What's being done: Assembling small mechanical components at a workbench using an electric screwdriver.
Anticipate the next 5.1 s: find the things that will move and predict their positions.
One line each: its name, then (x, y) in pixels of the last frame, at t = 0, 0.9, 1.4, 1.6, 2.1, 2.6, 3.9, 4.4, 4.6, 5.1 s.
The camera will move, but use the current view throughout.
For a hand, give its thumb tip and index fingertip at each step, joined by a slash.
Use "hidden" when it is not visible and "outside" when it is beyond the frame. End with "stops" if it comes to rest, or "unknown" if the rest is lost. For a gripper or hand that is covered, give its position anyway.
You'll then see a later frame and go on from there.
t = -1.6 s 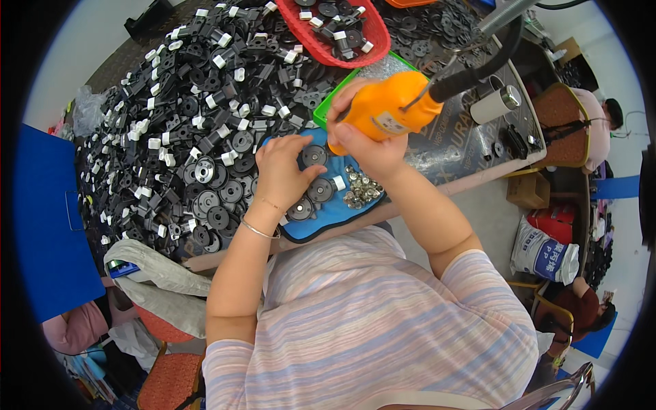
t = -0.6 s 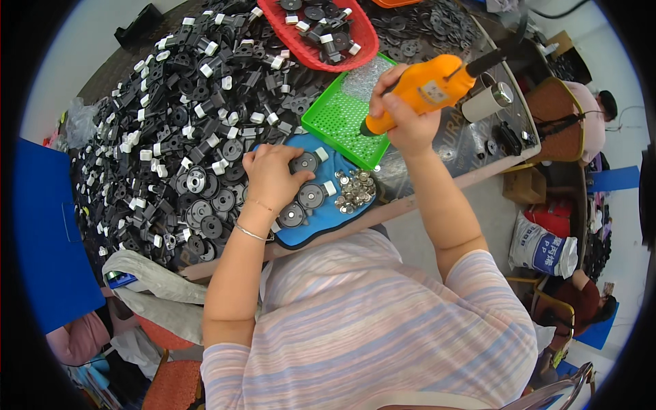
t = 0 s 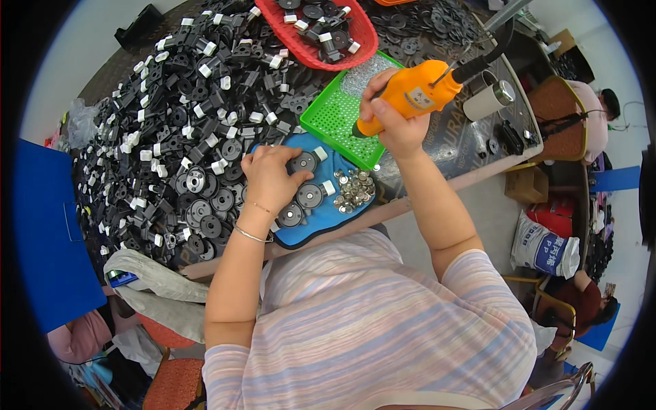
orange electric screwdriver: (410, 96) (295, 123) (286, 115) (325, 133) (409, 93) (424, 102) (423, 93) (386, 167) (373, 166) (394, 147)
left hand: (308, 177)/(297, 154) (289, 193)/(269, 171) (289, 193)/(271, 173) (289, 193)/(271, 170) (289, 191)/(267, 169) (280, 198)/(264, 169) (313, 218)/(301, 186) (315, 212)/(307, 182) stops
right hand: (371, 103)/(378, 84) (253, 159)/(258, 130) (248, 156)/(251, 129) (282, 168)/(280, 135) (371, 97)/(375, 67) (388, 99)/(401, 79) (390, 92)/(399, 73) (334, 194)/(337, 154) (314, 196)/(319, 165) (348, 184)/(346, 142)

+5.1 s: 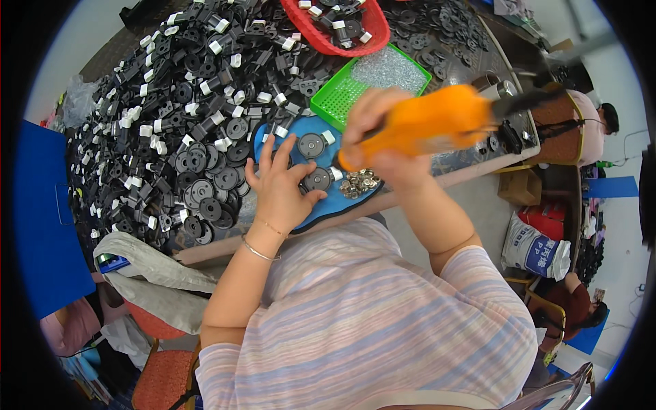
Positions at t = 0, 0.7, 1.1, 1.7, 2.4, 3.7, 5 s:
orange electric screwdriver: (418, 127) (446, 97) (445, 96) (392, 96) (338, 86) (446, 84) (431, 78)
left hand: (319, 198)/(313, 171) (323, 197)/(313, 170) (323, 197)/(317, 167) (314, 162)/(306, 134) (319, 154)/(308, 135) (313, 164)/(308, 134) (313, 164)/(308, 132)
right hand: (371, 160)/(370, 119) (416, 95)/(422, 77) (413, 95)/(419, 80) (338, 116)/(345, 85) (289, 121)/(295, 96) (410, 85)/(414, 67) (395, 81)/(399, 62)

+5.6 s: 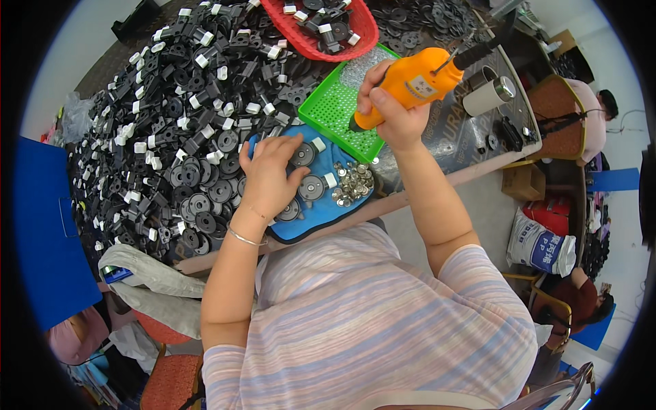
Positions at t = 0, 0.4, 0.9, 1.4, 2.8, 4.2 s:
orange electric screwdriver: (408, 87) (433, 112) (345, 147) (375, 134) (346, 146) (414, 93)
left hand: (306, 176)/(300, 144) (317, 209)/(314, 174) (315, 203)/(314, 174) (317, 206)/(313, 178) (319, 200)/(312, 167) (312, 208)/(312, 176)
right hand: (371, 92)/(376, 74) (397, 129)/(388, 98) (291, 186)/(295, 159) (321, 169)/(318, 133) (293, 182)/(297, 153) (377, 99)/(379, 81)

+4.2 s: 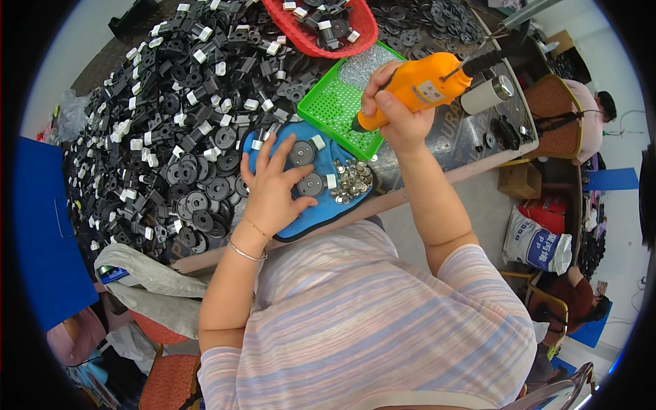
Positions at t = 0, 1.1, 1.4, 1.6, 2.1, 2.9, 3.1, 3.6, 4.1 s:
orange electric screwdriver: (415, 90) (349, 159) (376, 147) (453, 121) (494, 141) (437, 108) (436, 96) (432, 91) (419, 85)
black disc assembly with white tab: (301, 154) (301, 154) (301, 154) (301, 154) (306, 3) hidden hidden hidden hidden
black disc assembly with white tab: (311, 184) (310, 186) (310, 186) (311, 183) (316, 41) hidden hidden hidden hidden
black disc assembly with white tab: hidden hidden hidden hidden (267, 174) (269, 171) (267, 171) (315, 162) (311, 164)
left hand: (310, 206)/(310, 174) (311, 190)/(312, 162) (310, 196)/(311, 167) (310, 199)/(310, 171) (306, 67)/(308, 24) (267, 189)/(261, 159) (271, 181)/(265, 154) (325, 182)/(303, 153) (315, 180)/(307, 152)
right hand: (377, 96)/(380, 78) (291, 196)/(296, 174) (322, 192)/(320, 158) (456, 147)/(432, 103) (497, 155)/(484, 122) (413, 132)/(404, 71) (396, 102)/(411, 61) (395, 90)/(404, 65) (383, 83)/(388, 64)

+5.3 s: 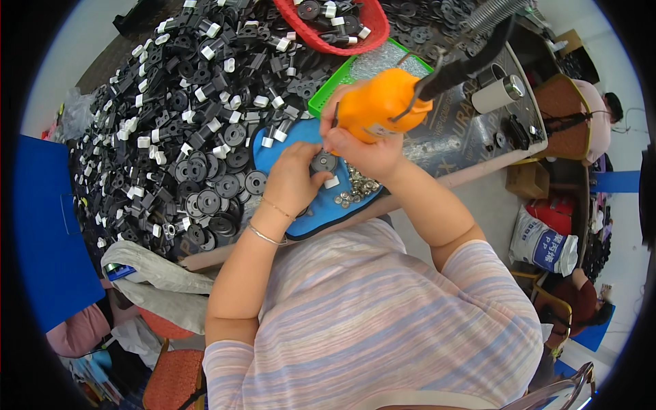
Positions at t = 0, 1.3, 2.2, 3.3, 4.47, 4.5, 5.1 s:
orange electric screwdriver: (378, 109) (421, 77) (401, 134) (440, 89) (414, 148) (403, 152) (375, 143)
black disc assembly with white tab: (324, 163) (323, 161) (324, 162) (324, 159) (307, 146) stops
left hand: (326, 177)/(320, 149) (325, 176)/(316, 149) (326, 176)/(318, 149) (326, 173)/(317, 147) (314, 206)/(307, 177) (316, 204)/(309, 175) (320, 196)/(309, 167)
right hand: (325, 133)/(329, 111) (385, 77)/(388, 60) (347, 161)/(350, 127) (401, 88)/(407, 67) (371, 173)/(360, 131) (355, 182)/(347, 138) (317, 181)/(321, 147)

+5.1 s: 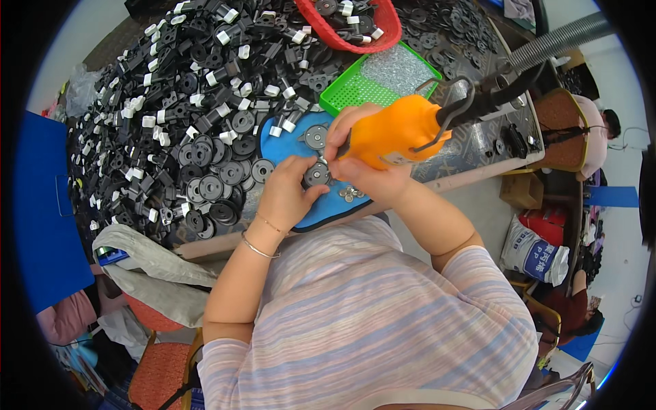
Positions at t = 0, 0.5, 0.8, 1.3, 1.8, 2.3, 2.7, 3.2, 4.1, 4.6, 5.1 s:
orange electric screwdriver: (391, 135) (398, 132) (454, 80) (437, 83) (466, 98) (390, 146) (403, 142) (383, 137) (491, 123) (478, 124) (500, 128)
black disc assembly with white tab: (317, 137) (317, 137) (317, 137) (317, 137) (317, 137) (317, 137) (317, 137) (317, 137) outside hidden hidden
black disc assembly with white tab: (317, 175) (317, 175) (324, 178) (331, 175) (331, 176) (325, 178) (329, 177) (326, 178) (353, 18) hidden hidden
left hand: (324, 190)/(315, 160) (323, 191)/(315, 161) (329, 194)/(323, 161) (335, 193)/(329, 160) (334, 192)/(326, 164) (337, 189)/(329, 163) (336, 191)/(329, 165) (336, 190)/(332, 167) (337, 49)/outside (254, 168)/(247, 125) (232, 132)/(207, 97)
right hand: (331, 169)/(338, 136) (359, 176)/(345, 139) (420, 76)/(424, 58) (404, 80)/(407, 64) (441, 98)/(431, 72) (328, 178)/(332, 144) (345, 172)/(346, 138) (342, 181)/(329, 147) (486, 138)/(470, 105) (473, 137)/(460, 107) (497, 131)/(489, 104)

